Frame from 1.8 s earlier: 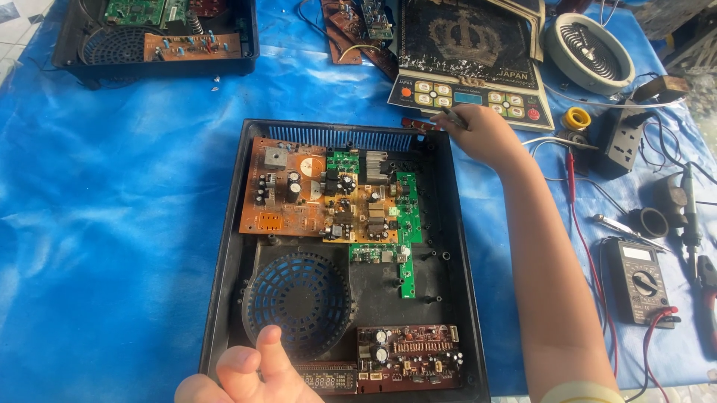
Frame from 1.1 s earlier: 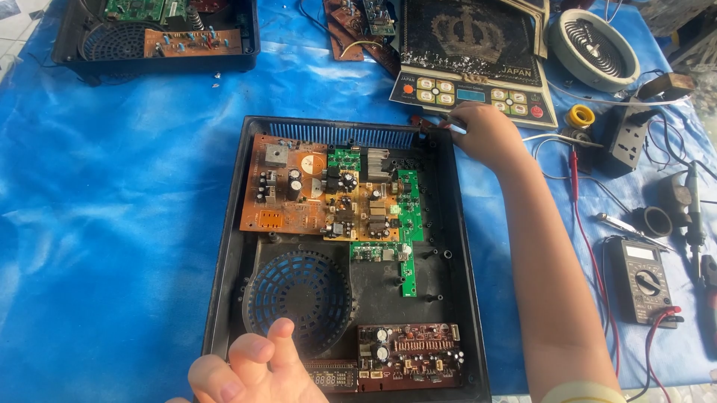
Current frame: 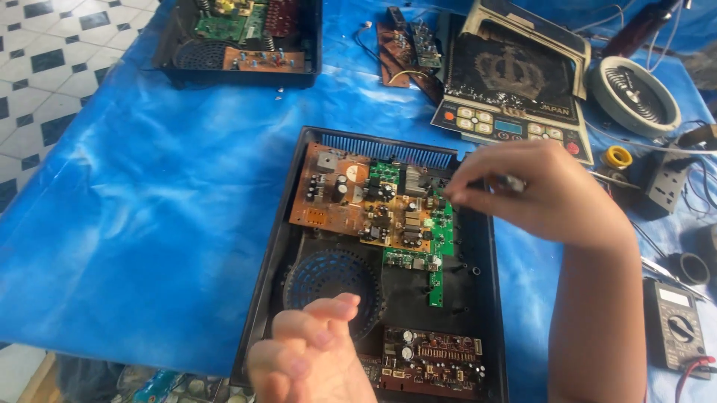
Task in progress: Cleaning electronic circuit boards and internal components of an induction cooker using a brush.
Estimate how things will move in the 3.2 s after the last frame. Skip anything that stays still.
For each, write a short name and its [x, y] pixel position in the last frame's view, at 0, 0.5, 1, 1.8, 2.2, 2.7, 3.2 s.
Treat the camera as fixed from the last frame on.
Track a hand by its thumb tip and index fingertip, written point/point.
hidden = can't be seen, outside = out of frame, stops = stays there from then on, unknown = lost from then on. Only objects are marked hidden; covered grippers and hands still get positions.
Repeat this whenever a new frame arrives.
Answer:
small reddish-brown circuit board: [441, 201] [441, 276] [418, 334] [412, 341] [422, 342] [431, 334] [431, 338]
black-handled paintbrush: [510, 184] [500, 244] [473, 317] [523, 369] [549, 381] outside [558, 326]
left hand: [286, 369]/[313, 371] [410, 354]/[414, 314] [409, 347]/[395, 277] [396, 350]/[394, 279] [409, 348]/[397, 276] [419, 345]/[401, 277] [416, 343]/[397, 278]
right hand: [457, 197]/[452, 194] [439, 267]/[439, 264] [410, 316]/[413, 308] outside outside outside outside

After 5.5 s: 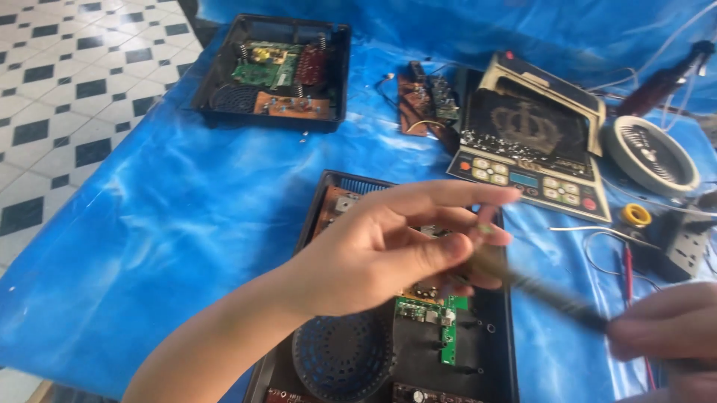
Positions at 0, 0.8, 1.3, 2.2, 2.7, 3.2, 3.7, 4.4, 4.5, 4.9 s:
small reddish-brown circuit board: [470, 244] [473, 250] [486, 257] [493, 260] [494, 256] [488, 246] [502, 260] [502, 260] [510, 263] [490, 245]
black-handled paintbrush: [571, 308] [602, 286] [598, 367] [625, 310] [599, 361] [609, 319] [621, 314] [614, 355] [622, 331] [610, 332]
left hand: [472, 254]/[509, 194] [470, 240]/[502, 196] [477, 251]/[511, 201] [481, 256]/[513, 213] [479, 251]/[512, 206] [475, 245]/[499, 199] [486, 262]/[514, 216] [487, 261]/[513, 217] [496, 270]/[521, 223] [478, 246]/[493, 195]
right hand: [670, 360]/[615, 326] outside/[664, 360] outside outside outside outside/[689, 360] outside outside/[688, 355] outside outside/[686, 373]

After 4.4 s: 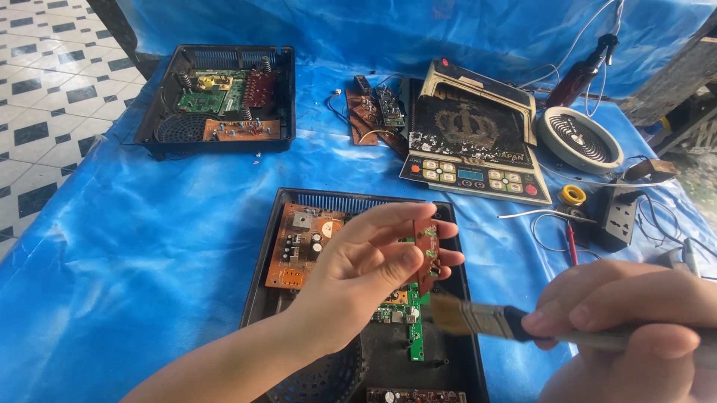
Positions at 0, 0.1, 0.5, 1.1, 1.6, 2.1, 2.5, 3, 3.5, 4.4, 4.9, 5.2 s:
small reddish-brown circuit board: [427, 253] [434, 255] [416, 241] [415, 247] [412, 246] [418, 251] [417, 249] [418, 248] [414, 240] [412, 240] [418, 249] [419, 244]
black-handled paintbrush: [521, 324] [525, 301] [507, 303] [497, 281] [485, 290] [500, 287] [501, 304] [515, 272] [520, 282] [532, 323] [517, 279] [527, 307]
left hand: [414, 256]/[432, 213] [422, 263]/[440, 217] [405, 243]/[413, 195] [401, 245]/[406, 178] [398, 237]/[414, 184] [401, 242]/[415, 191] [407, 242]/[421, 197] [403, 243]/[419, 194] [401, 237]/[415, 191] [398, 240]/[404, 188] [403, 246]/[407, 191] [404, 243]/[417, 199]
right hand: [673, 308]/[583, 313] [700, 313]/[612, 298] [669, 351]/[575, 328] [625, 362]/[546, 331] [549, 387]/[505, 366] [578, 378]/[519, 372] [556, 395]/[534, 389] [603, 326]/[548, 346] [631, 346]/[558, 338] outside/[586, 364] [678, 375]/[559, 342] [706, 371]/[570, 349]

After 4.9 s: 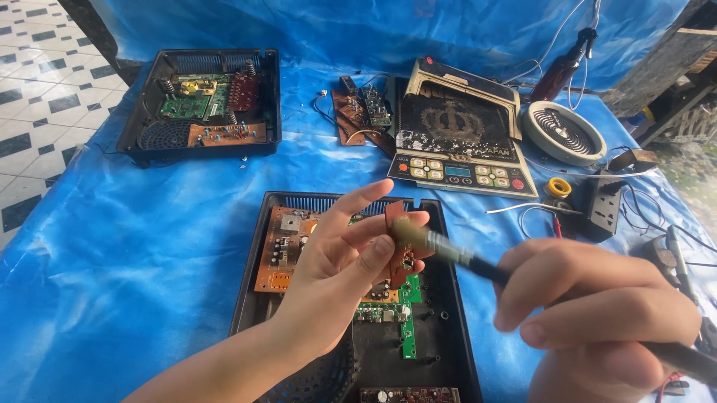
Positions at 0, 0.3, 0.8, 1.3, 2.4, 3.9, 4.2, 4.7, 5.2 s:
small reddish-brown circuit board: [400, 246] [400, 242] [404, 244] [399, 238] [398, 238] [425, 244] [421, 236] [414, 243] [376, 299]
black-handled paintbrush: [492, 272] [501, 299] [495, 277] [494, 279] [512, 288] [484, 259] [473, 255] [451, 262] [396, 318]
left hand: [384, 244]/[389, 189] [385, 241]/[397, 197] [391, 243]/[401, 202] [386, 242]/[394, 199] [385, 239]/[391, 199] [361, 234]/[382, 197] [337, 216]/[370, 194] [170, 169]/[235, 134] [171, 209]/[198, 228]
right hand: [640, 358]/[535, 332] [662, 354]/[546, 338] [661, 358]/[535, 329] [645, 322]/[542, 311] [715, 369]/[551, 295] [447, 247]/[432, 243] [437, 244]/[435, 245] [464, 262]/[423, 242] [427, 308]/[396, 297]

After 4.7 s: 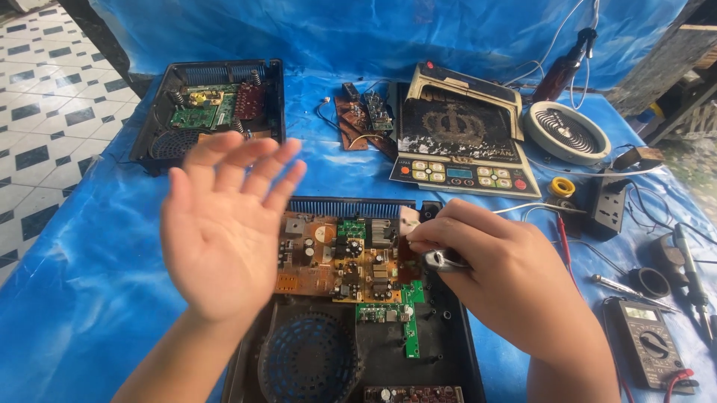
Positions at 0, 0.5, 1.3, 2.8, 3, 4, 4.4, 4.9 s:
small reddish-brown circuit board: [409, 242] [378, 299] [384, 323] [379, 341] stops
black-handled paintbrush: [444, 260] [394, 316] [405, 337] [417, 335] [417, 335] [415, 332] [412, 322] [425, 326]
left hand: [176, 173]/[235, 141] [178, 214]/[204, 232] [184, 207]/[211, 223] [189, 209]/[206, 223] [189, 209]/[207, 224] [194, 213]/[207, 224] stops
right hand: [457, 260]/[416, 241] [423, 306]/[393, 295] [393, 311]/[386, 314] [396, 318]/[383, 326] [404, 319]/[380, 325] [375, 323]/[380, 322] [398, 304]/[394, 298] [409, 317]/[397, 312]

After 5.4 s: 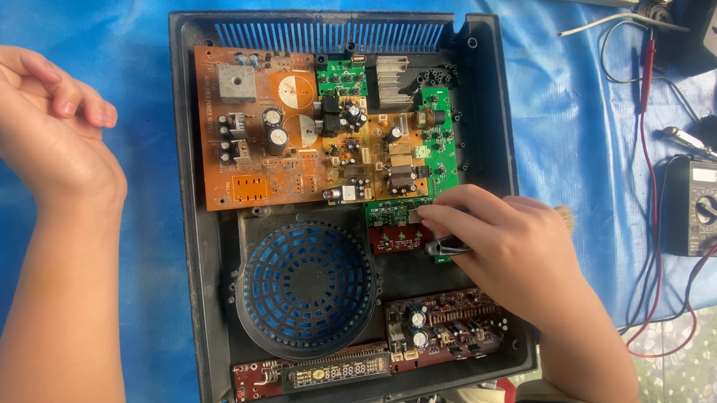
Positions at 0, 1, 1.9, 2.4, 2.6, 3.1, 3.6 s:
black-handled paintbrush: [476, 237] [488, 240] [497, 208] [564, 123] [545, 128] [573, 155] [632, 91]
left hand: [3, 70]/[50, 82] [5, 69]/[50, 83] outside/[50, 83] outside/[47, 79] outside/[47, 82] outside/[53, 91] [29, 74]/[30, 136]
right hand: [449, 224]/[428, 216] [488, 239]/[428, 220] [520, 212]/[476, 188] [572, 135]/[552, 109] [544, 135]/[541, 114] [544, 131]/[539, 118] [628, 94]/[634, 62]

